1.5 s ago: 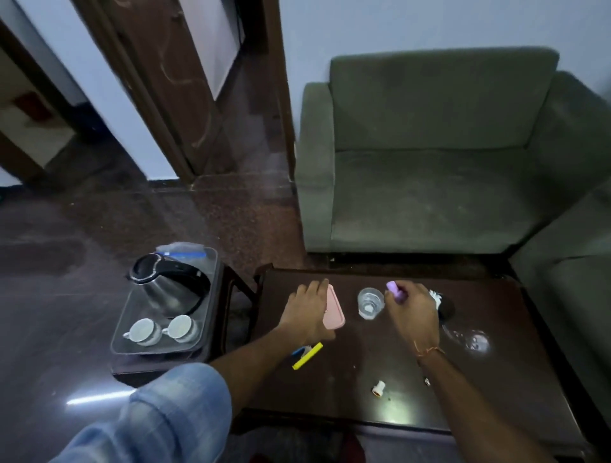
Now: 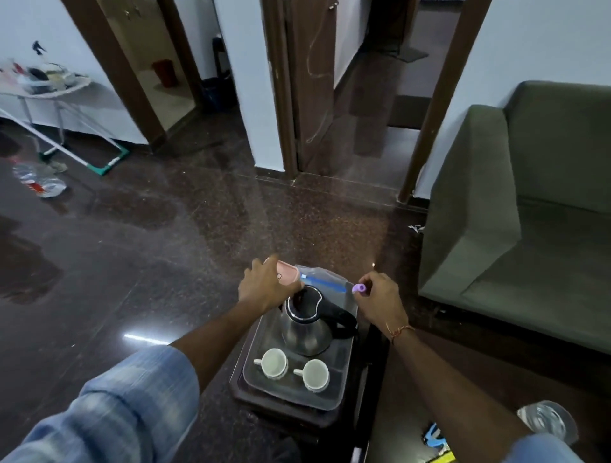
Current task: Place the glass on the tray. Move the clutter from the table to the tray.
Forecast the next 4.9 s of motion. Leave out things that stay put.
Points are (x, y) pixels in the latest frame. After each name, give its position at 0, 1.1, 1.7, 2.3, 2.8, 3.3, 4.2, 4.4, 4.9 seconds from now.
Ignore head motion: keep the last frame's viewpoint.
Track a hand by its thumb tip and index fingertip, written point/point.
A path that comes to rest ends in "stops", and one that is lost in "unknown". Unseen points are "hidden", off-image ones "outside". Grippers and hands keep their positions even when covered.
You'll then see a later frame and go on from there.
pink rectangular case: (285, 273) (297, 282) (292, 287) (287, 291) stops
small purple bottle: (360, 288) (333, 304) (330, 308) (331, 310) (331, 310) (331, 310) (331, 310) (331, 310) hidden
small blue stapler: (432, 439) (432, 439) (432, 439) (432, 439) (432, 439) (432, 439) (432, 439) (433, 436) (430, 408)
yellow highlighter: (445, 458) (445, 458) (445, 458) (445, 458) (445, 458) (445, 458) (445, 458) (447, 458) (466, 448)
left hand: (306, 283)/(278, 264) (307, 289)/(289, 272) (305, 290)/(290, 288) (301, 277)/(289, 276) (443, 330)/(421, 309) (547, 452)/(523, 426) (434, 447)/(423, 425) (434, 445)/(423, 424) (428, 421)/(420, 405)
right hand: (358, 293)/(359, 291) (331, 298)/(337, 300) (325, 300)/(338, 302) (342, 295)/(349, 296) (488, 355)/(503, 363) outside (457, 446)/outside (449, 446)/outside (460, 437)/(465, 452)

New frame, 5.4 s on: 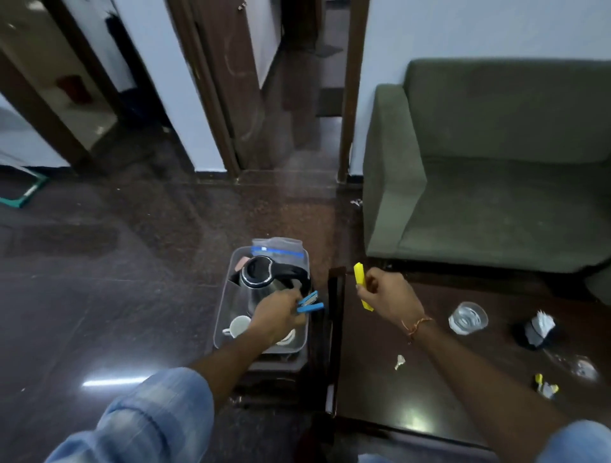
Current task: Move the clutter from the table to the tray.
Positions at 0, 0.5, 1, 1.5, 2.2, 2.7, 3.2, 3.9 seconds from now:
small blue stapler: (308, 304) (209, 294) (208, 298) (236, 303) hidden hidden (236, 311) (236, 311)
yellow highlighter: (363, 285) (290, 271) (214, 230) (231, 272) (231, 292) (234, 287) stops
left hand: (304, 317)/(297, 308) (212, 308)/(202, 304) (206, 302)/(196, 306) (227, 308)/(221, 308) (220, 314)/(225, 313) (211, 300)/(215, 299) (254, 214)/(255, 206) (535, 305)/(520, 286)
right hand: (358, 288)/(370, 291) (285, 274)/(297, 276) (213, 235)/(215, 229) (231, 267)/(228, 267) (228, 281)/(234, 282) (225, 263)/(226, 263) (310, 199)/(312, 195) outside

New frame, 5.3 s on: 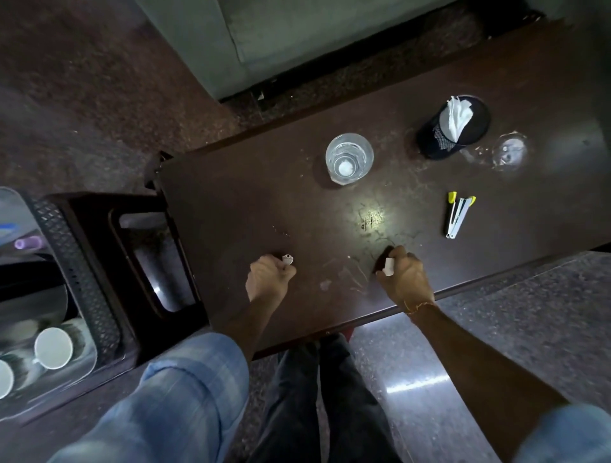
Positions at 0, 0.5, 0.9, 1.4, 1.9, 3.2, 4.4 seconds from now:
small silver key: (287, 260) (289, 269) (285, 261) (21, 372) hidden hidden hidden
small white bottle with orange base: (389, 266) (386, 272) (365, 263) (145, 298) outside outside outside
left hand: (291, 270)/(289, 276) (289, 279)/(284, 282) (285, 285)/(281, 275) (2, 405)/(14, 402) outside outside outside/(336, 428)
right hand: (380, 274)/(395, 259) (374, 280)/(385, 266) (349, 288)/(355, 267) (105, 364)/(91, 327) outside outside unknown

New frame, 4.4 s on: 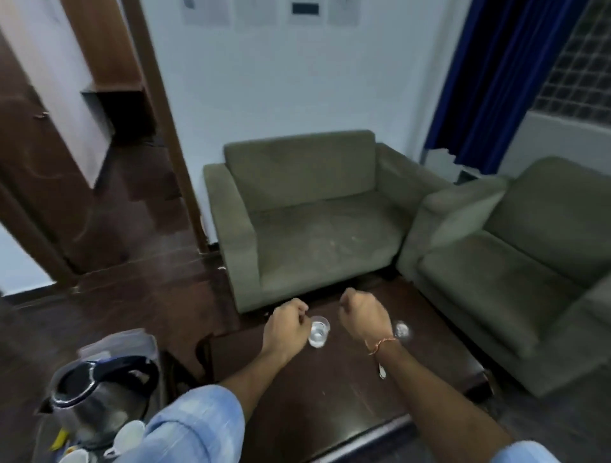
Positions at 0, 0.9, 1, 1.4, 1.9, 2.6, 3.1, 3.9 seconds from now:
bunch of white pens with yellow caps: (381, 370) (381, 370) (381, 370) (382, 362) (382, 352) (199, 345) (112, 316) (120, 346)
left hand: (303, 318)/(308, 310) (350, 364)/(350, 356) (347, 365)/(347, 359) (339, 384)/(339, 380) (335, 369)/(334, 364) (122, 437)/(123, 422) (31, 461)/(27, 445) (18, 419)/(27, 408)
right hand: (343, 308)/(344, 303) (390, 356)/(399, 361) (386, 356)/(395, 358) (378, 361)/(388, 364) (374, 354)/(385, 359) (187, 361)/(197, 369) (106, 333)/(116, 328) (118, 345)/(119, 340)

